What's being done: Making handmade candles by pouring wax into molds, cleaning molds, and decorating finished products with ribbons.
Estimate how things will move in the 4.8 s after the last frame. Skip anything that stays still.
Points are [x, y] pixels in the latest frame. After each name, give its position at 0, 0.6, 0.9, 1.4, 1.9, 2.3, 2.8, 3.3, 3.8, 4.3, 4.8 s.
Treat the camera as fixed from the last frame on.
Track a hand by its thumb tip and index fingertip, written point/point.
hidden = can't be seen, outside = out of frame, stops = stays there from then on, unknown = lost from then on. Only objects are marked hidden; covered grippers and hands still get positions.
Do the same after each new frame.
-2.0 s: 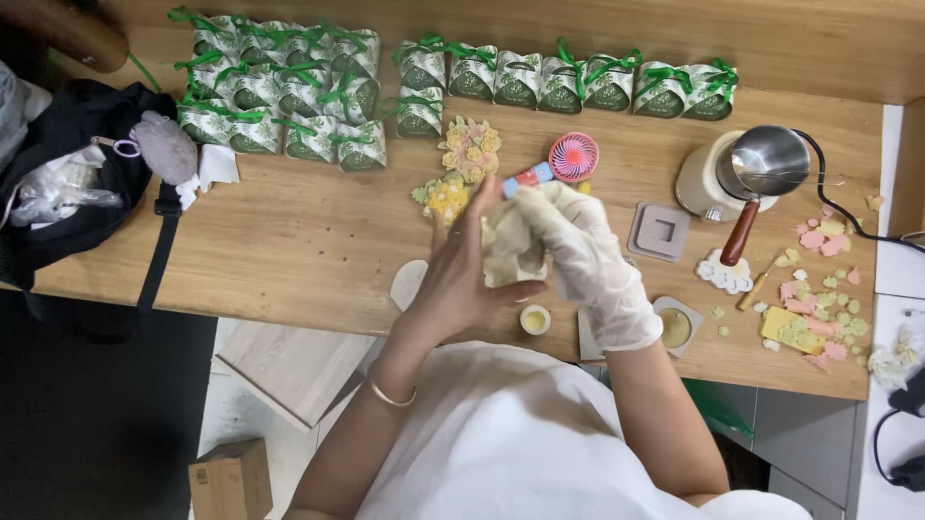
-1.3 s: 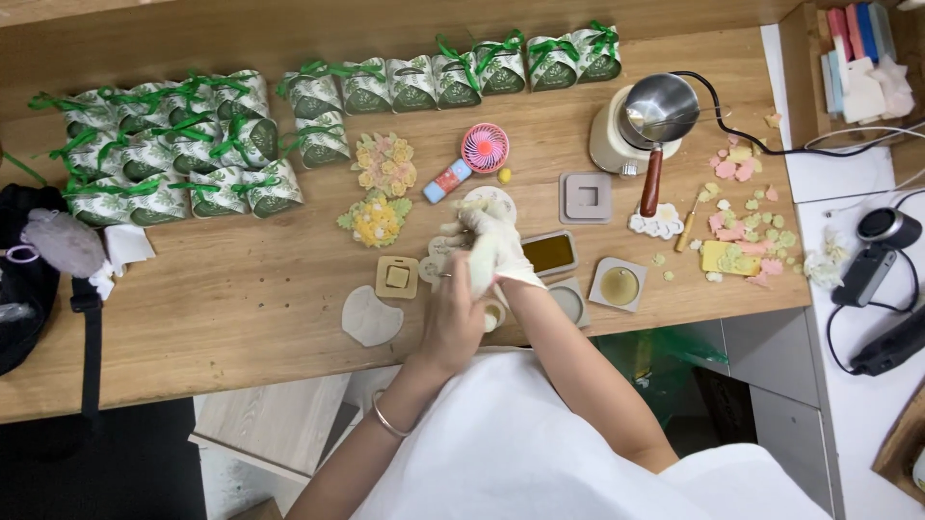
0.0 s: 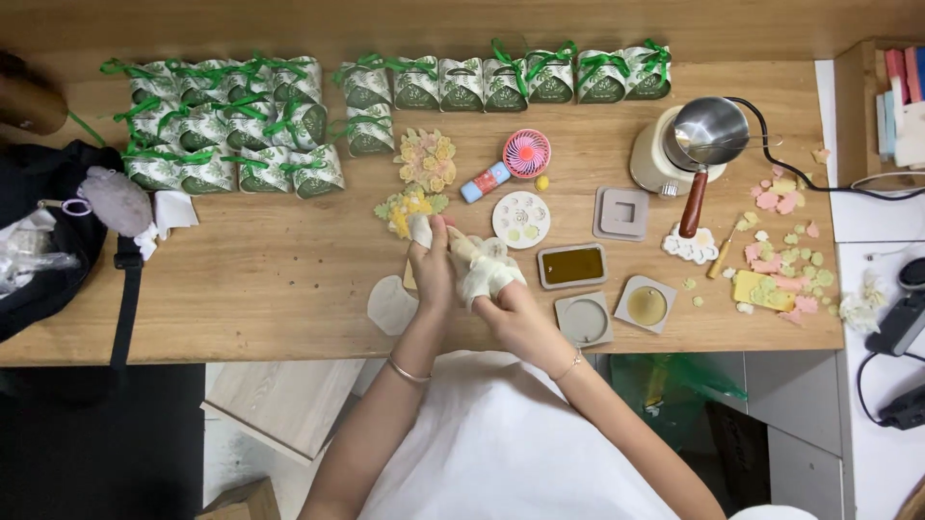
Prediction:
pale latex gloves: [477, 264] [493, 310] [380, 193] [459, 273] [245, 256] [197, 283] [210, 264] stops
green and white gift box: [370, 130] [370, 130] [370, 130] [370, 130] [370, 130] [370, 130] [377, 145] [481, 258] [506, 328] [512, 342] [502, 327]
green ribbon: [363, 121] [363, 121] [363, 121] [363, 121] [363, 121] [363, 121] [375, 138] [471, 204] [516, 276] [532, 302] [581, 266]
left hand: [439, 218]/[455, 224] [330, 177]/[353, 178] [327, 175]/[348, 174] [432, 229]/[456, 240] [227, 246]/[208, 226] [257, 243]/[207, 242] [364, 150]/[356, 132] [453, 216]/[455, 222] [513, 282]/[500, 281] [527, 301]/[516, 303] [507, 349]/[506, 294]
right hand: [473, 300]/[465, 288] [499, 371]/[479, 334] [534, 348]/[521, 319] [471, 316]/[465, 232] [525, 279]/[518, 275] [535, 284]/[529, 280] [532, 307]/[527, 295] [518, 251]/[524, 219] [533, 250]/[521, 247] [533, 282]/[525, 281] [717, 215]/[710, 203]

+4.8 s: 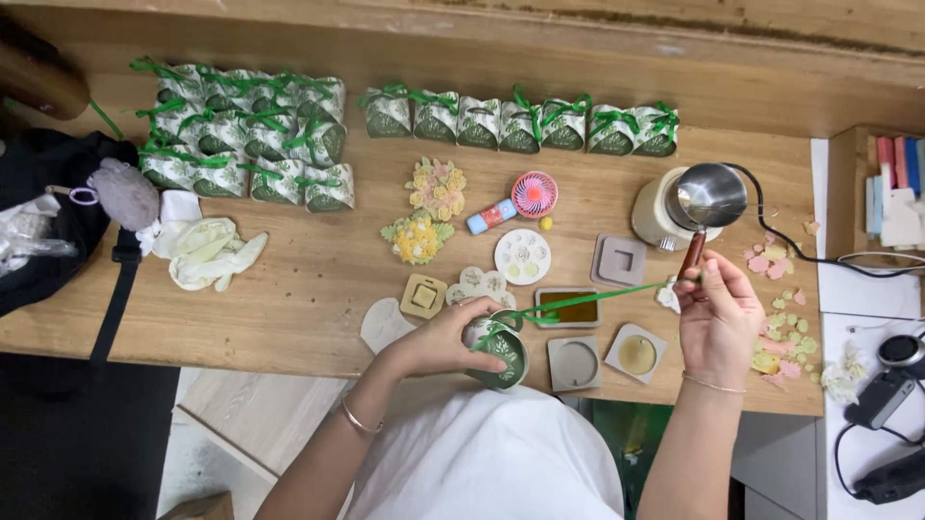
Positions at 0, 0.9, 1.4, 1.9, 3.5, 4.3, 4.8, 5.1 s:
green and white gift box: [496, 351] [502, 358] [525, 340] [521, 332] outside outside [200, 449] [293, 361]
green ribbon: [578, 300] [578, 282] [532, 296] [547, 285] [324, 442] hidden hidden hidden
left hand: [501, 373]/[505, 319] [509, 334]/[514, 319] [534, 368]/[517, 302] [524, 360]/[524, 293] [351, 466]/[372, 366] [347, 470]/[333, 405] [349, 411]/[310, 337] [403, 358]/[369, 287]
right hand: [714, 267]/[709, 255] [606, 264]/[636, 235] [529, 305]/[540, 305] [527, 307]/[529, 303] [418, 327]/[415, 314] unknown

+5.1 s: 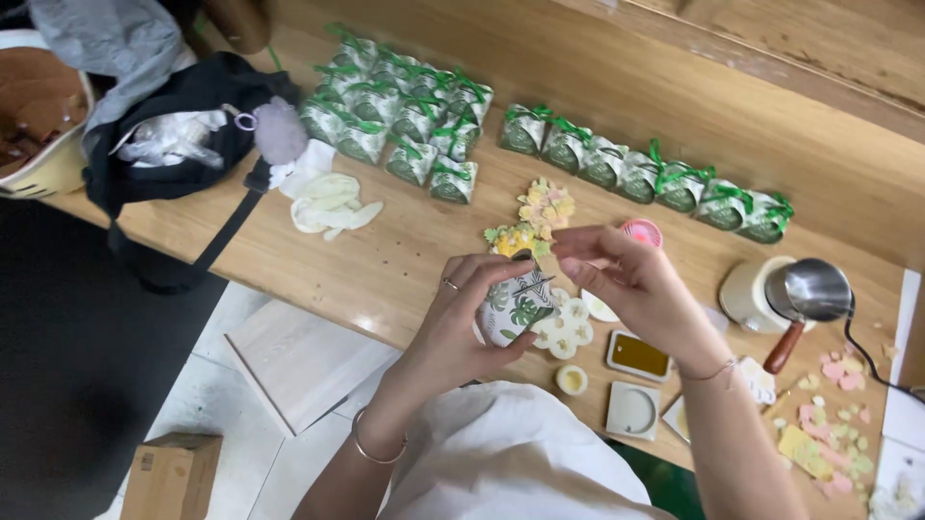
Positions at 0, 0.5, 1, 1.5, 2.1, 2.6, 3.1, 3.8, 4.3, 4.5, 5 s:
green and white gift box: [515, 303] [605, 302] [634, 302] [627, 299] [615, 290] [604, 282] [604, 285] [535, 277] [426, 213] [428, 213] [431, 237]
clear printed plastic wrapper: hidden hidden hidden hidden hidden [603, 289] [609, 290] [623, 334] [623, 334] [626, 331] [609, 328]
pink wax flower: hidden hidden hidden hidden hidden [604, 289] [610, 289] [623, 334] [623, 334] [626, 331] [655, 330]
left hand: [531, 339]/[527, 266] [620, 353]/[646, 314] [647, 299]/[646, 268] [645, 328]/[621, 264] [603, 285]/[582, 233] [578, 274]/[587, 242] [572, 270]/[593, 265] [500, 262]/[520, 269] [403, 222]/[417, 220] [411, 229]/[415, 227] [417, 256]/[370, 236]
right hand: [568, 266]/[554, 246] [662, 302]/[638, 295] [666, 310]/[649, 312] [634, 333]/[645, 283] [653, 301]/[674, 289] [656, 303]/[668, 291] [699, 302]/[700, 300] [632, 308]/[638, 295] [634, 356]/[662, 344] [613, 376]/[635, 328] [609, 353]/[604, 325]

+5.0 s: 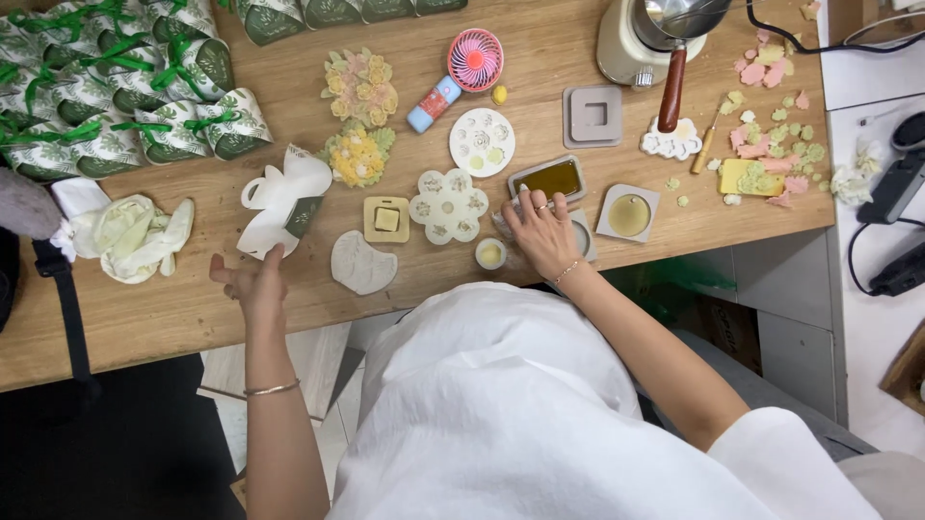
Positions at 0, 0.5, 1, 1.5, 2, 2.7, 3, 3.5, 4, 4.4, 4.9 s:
clear printed plastic wrapper: [507, 220] [582, 186] [597, 184] [620, 192] [622, 215] [653, 185] [642, 187] [626, 169] [623, 188] [638, 185] [525, 120]
pink wax flower: [548, 204] [578, 186] [597, 185] [619, 193] [613, 216] [636, 183] [622, 182] [599, 162] [604, 182] [623, 186] [692, 188]
left hand: [282, 248]/[223, 255] [279, 258]/[227, 254] [275, 256]/[229, 244] [455, 190]/[449, 177] [624, 179]/[609, 188] [620, 159]/[610, 167] [612, 155]/[605, 158] [585, 140]/[578, 140] [592, 158]/[586, 153] [602, 159]/[597, 150] [465, 127]/[462, 116]
right hand: [531, 229]/[512, 204] [575, 218]/[596, 174] [591, 215]/[609, 170] [610, 222]/[618, 178] [620, 237]/[610, 201] [650, 194]/[632, 167] [645, 192]/[634, 169] [670, 186]/[667, 177] [635, 190]/[626, 177] [643, 190]/[639, 178] [706, 200]/[702, 194]

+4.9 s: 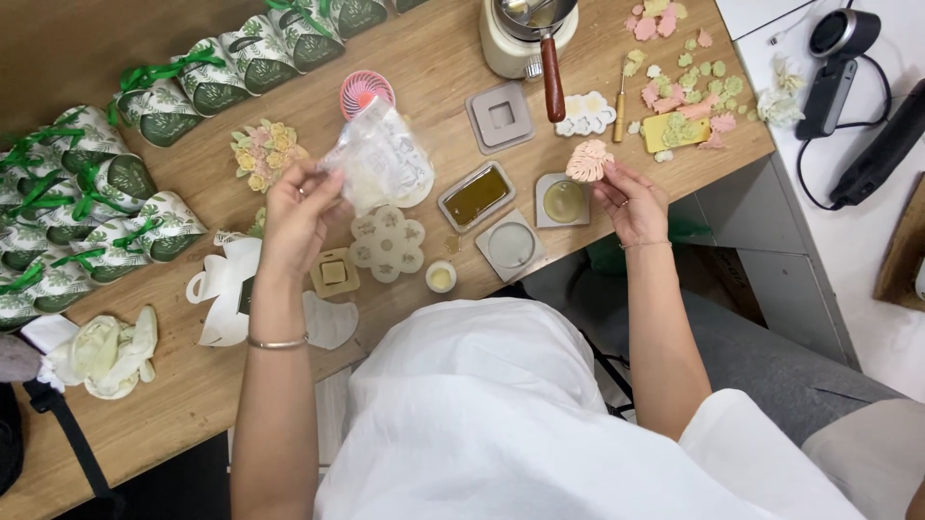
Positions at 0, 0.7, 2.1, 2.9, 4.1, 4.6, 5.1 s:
clear printed plastic wrapper: [379, 156] [389, 192] [456, 218] [556, 166] hidden hidden hidden
pink wax flower: [588, 160] [579, 148] [613, 127] stops
left hand: [337, 176]/[332, 167] [356, 220]/[342, 189] [414, 251]/[425, 228] [541, 182]/[537, 179] unknown
right hand: [609, 167]/[607, 161] [596, 150]/[602, 146] [501, 220]/[494, 222] [566, 191]/[571, 188] [678, 275]/[685, 281] [679, 272]/[680, 277] [694, 225]/[695, 223]

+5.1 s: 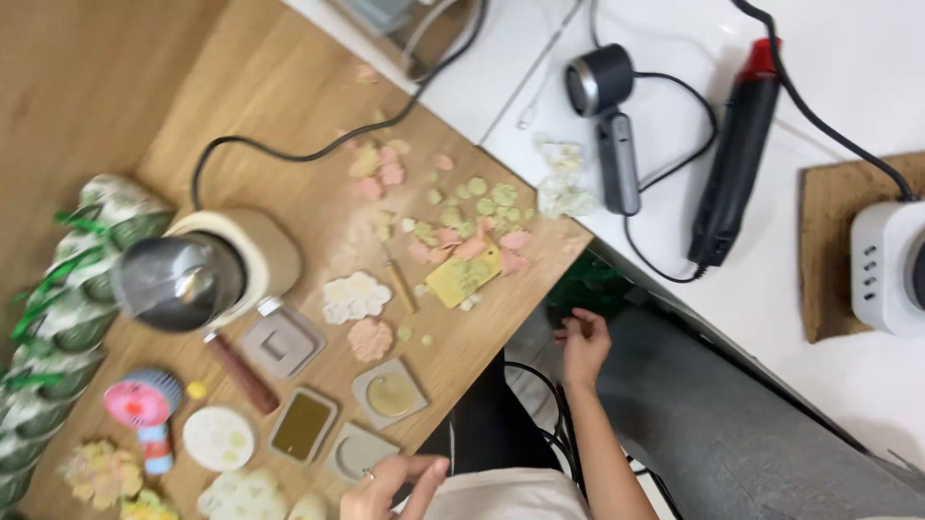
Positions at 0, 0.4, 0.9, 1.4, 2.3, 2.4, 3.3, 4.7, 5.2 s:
steel pot with wooden handle: [176, 282] [176, 282] [251, 258] [251, 310] [273, 359] [286, 363] [327, 360] [293, 311] [293, 311]
small metal spoon: [198, 282] [198, 282] [275, 248] [235, 304] [257, 362] [271, 357] [345, 354] [343, 324] [344, 325]
right hand: [575, 317]/[577, 311] [444, 316]/[460, 298] [211, 310]/[227, 291] [187, 423]/[179, 404] [217, 483]/[193, 479] [235, 474]/[211, 469] [331, 453]/[313, 442] [327, 416]/[320, 394] [312, 428]/[303, 402]

